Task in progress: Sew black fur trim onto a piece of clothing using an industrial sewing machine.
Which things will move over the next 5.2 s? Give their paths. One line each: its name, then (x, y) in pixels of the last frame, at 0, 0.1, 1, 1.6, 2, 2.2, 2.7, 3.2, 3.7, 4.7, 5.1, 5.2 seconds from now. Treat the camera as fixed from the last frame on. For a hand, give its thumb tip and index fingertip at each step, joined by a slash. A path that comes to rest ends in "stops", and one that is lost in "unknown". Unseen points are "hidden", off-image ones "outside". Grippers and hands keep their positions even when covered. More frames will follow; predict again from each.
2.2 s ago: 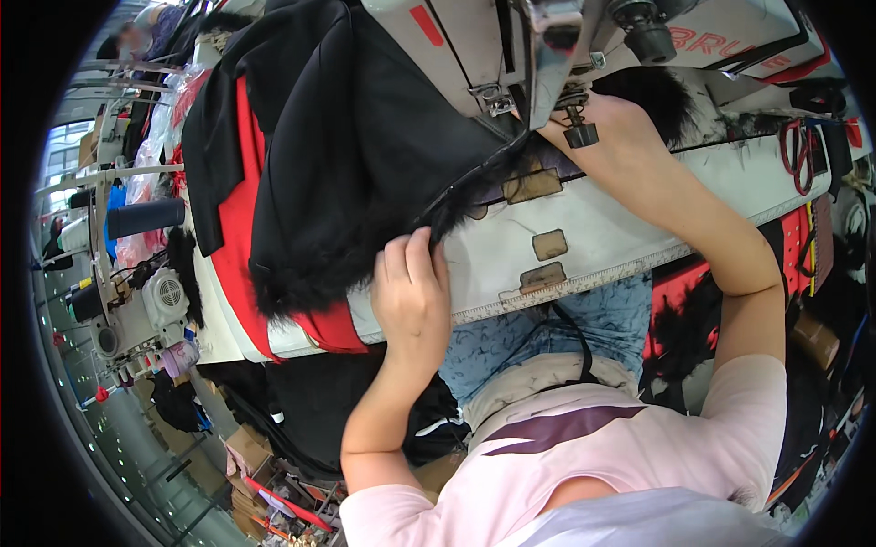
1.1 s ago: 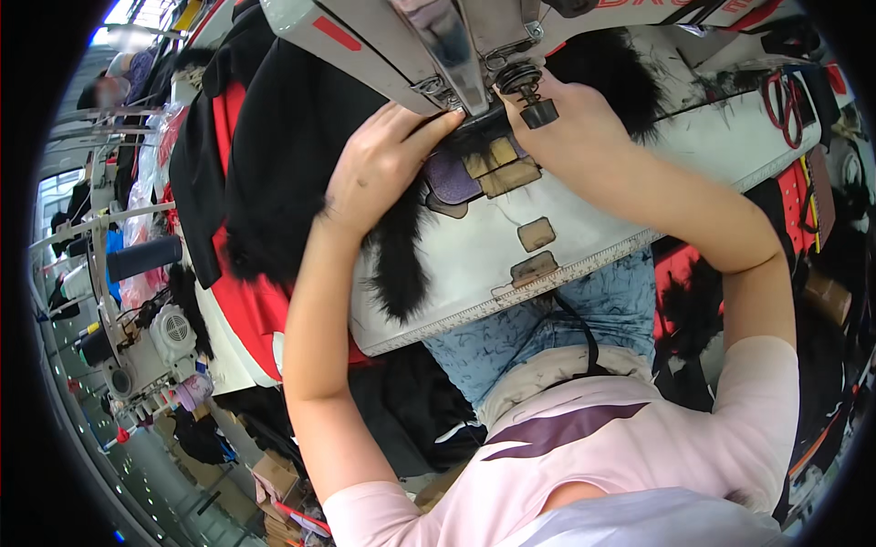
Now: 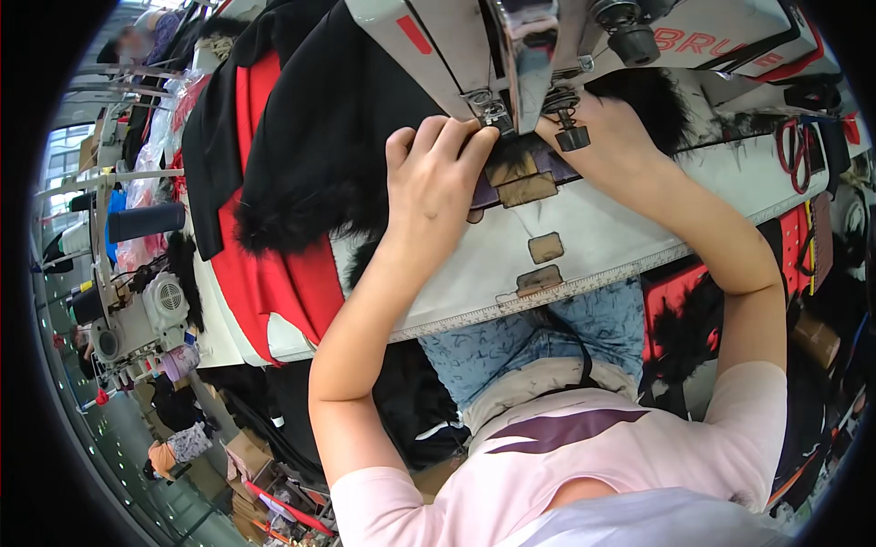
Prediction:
black garment with fur edge: (331, 120) (333, 120) (327, 124) (347, 123) (339, 128) (346, 126) (345, 121) (347, 118) (343, 119) (355, 116) stops
left hand: (468, 161)/(487, 130) (468, 161)/(487, 131) (457, 150)/(477, 126) (479, 159)/(494, 131) (468, 166)/(478, 137) (469, 175)/(482, 143) (469, 170)/(482, 135) (469, 163)/(484, 129) (470, 159)/(482, 132) (469, 162)/(484, 130) (480, 171)/(493, 135) (470, 181)/(478, 142)
right hand: (560, 139)/(559, 131) (570, 142)/(563, 132) (575, 145)/(529, 120) (577, 136)/(567, 121) (543, 142)/(517, 127) (547, 148)/(517, 127) (564, 162)/(548, 144) (571, 149)/(557, 131) (572, 144)/(553, 124) (583, 137)/(566, 112) (555, 150)/(514, 121) (555, 147)/(508, 122)

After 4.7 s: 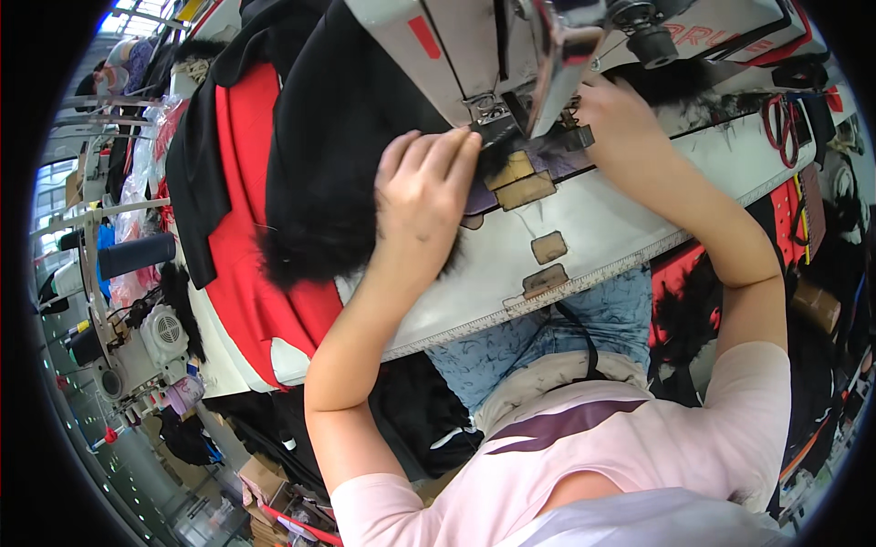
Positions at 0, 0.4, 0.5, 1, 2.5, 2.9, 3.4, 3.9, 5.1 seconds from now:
black garment with fur edge: (339, 130) (345, 135) (346, 132) (339, 136) (361, 130) (359, 122) (366, 138) (359, 139) (350, 141)
black fur trim strip: (495, 157) (504, 158) (501, 162) (507, 151) (519, 154) (501, 168) (489, 189) (485, 185) (509, 163)
left hand: (461, 168)/(474, 133) (473, 176)/(483, 138) (463, 187)/(469, 146) (465, 169)/(476, 134) (470, 182)/(481, 141) (456, 192)/(465, 148) (458, 225)/(461, 201) (447, 222)/(448, 214) (464, 186)/(472, 155)
right hand: (574, 132)/(555, 109) (548, 148)/(504, 122) (547, 145)/(498, 124) (561, 142)/(547, 123) (595, 128)/(570, 96) (549, 142)/(514, 127) (564, 144)/(563, 138) (566, 126)/(505, 118) (562, 145)/(552, 137)

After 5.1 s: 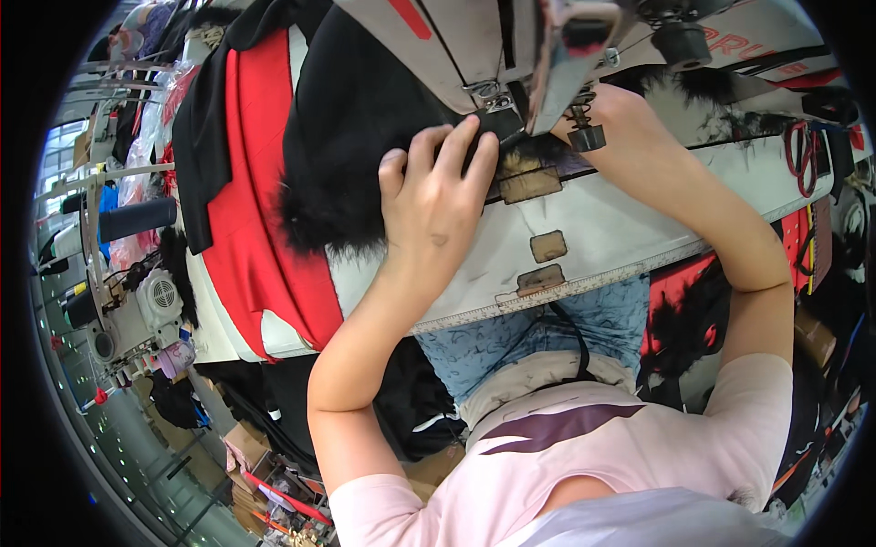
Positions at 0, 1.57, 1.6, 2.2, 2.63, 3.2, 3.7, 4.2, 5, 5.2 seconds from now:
black garment with fur edge: (359, 116) (371, 92) (369, 94) (362, 79) (380, 94) (369, 104) (373, 97) (371, 76) (369, 89) (366, 84)
black fur trim strip: (520, 153) (526, 135) (525, 134) (525, 132) (536, 146) (498, 174) (511, 162) (513, 142) (517, 154) (515, 146)
left hand: (471, 172)/(483, 142) (479, 150)/(492, 120) (480, 150)/(492, 121) (469, 144)/(484, 117) (488, 169)/(505, 129) (449, 184)/(470, 150) (467, 174)/(483, 133) (465, 145)/(483, 115) (465, 162)/(478, 129) (471, 149)/(487, 119)
right hand: (576, 141)/(568, 131) (572, 123)/(569, 109) (572, 123)/(568, 108) (570, 109)/(566, 95) (603, 123)/(584, 98) (538, 144)/(523, 128) (553, 130)/(555, 121) (569, 126)/(566, 118) (580, 126)/(556, 110) (577, 119)/(564, 108)

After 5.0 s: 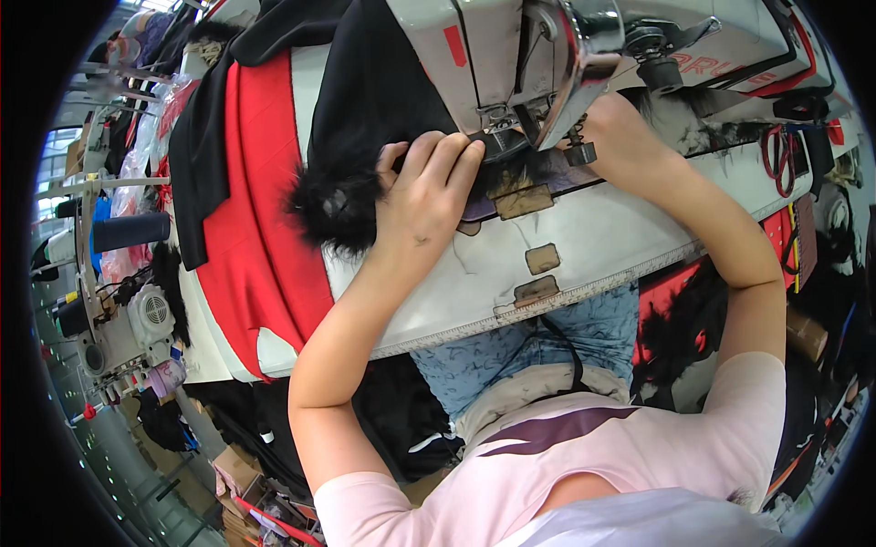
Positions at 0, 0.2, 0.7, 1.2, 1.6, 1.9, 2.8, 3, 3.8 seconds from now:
black fur trim strip: (509, 172) (508, 165) (491, 168) (488, 158) (494, 160) (529, 166) (509, 175) (514, 171) (510, 162)
left hand: (461, 181)/(473, 149) (467, 168)/(482, 139) (465, 220)/(473, 190) (457, 178)/(445, 175) (457, 190)/(453, 183) (479, 189)/(494, 163) (457, 193)/(482, 150) (457, 190)/(482, 148) (457, 178)/(483, 140)
right hand: (568, 144)/(545, 130) (565, 138)/(553, 128) (567, 149)/(549, 131) (561, 147)/(535, 125) (565, 144)/(524, 130) (562, 150)/(534, 128) (575, 156)/(559, 140) (576, 148)/(561, 131) (573, 170)/(546, 136)

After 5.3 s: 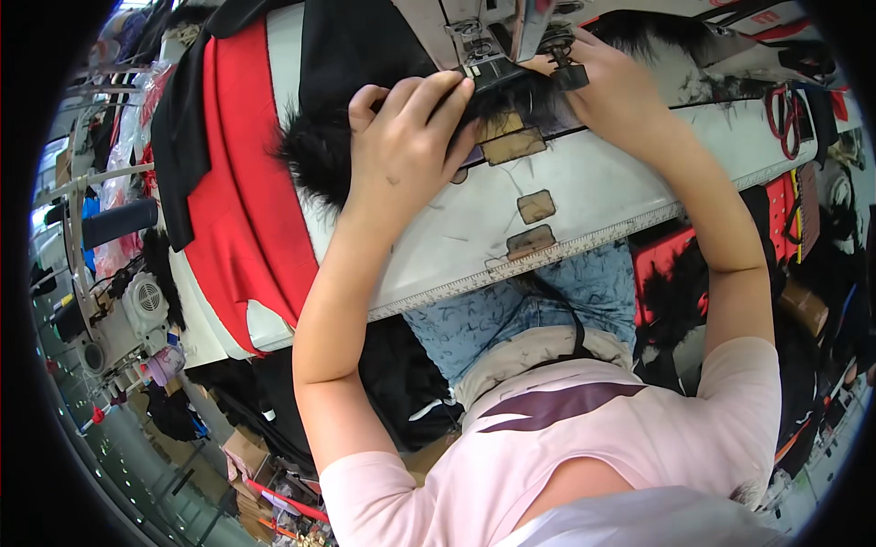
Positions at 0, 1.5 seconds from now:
black fur trim strip: (509, 101) (476, 114)
left hand: (468, 124)/(464, 92) (430, 149)/(444, 109)
right hand: (565, 76)/(528, 57) (558, 96)/(533, 76)

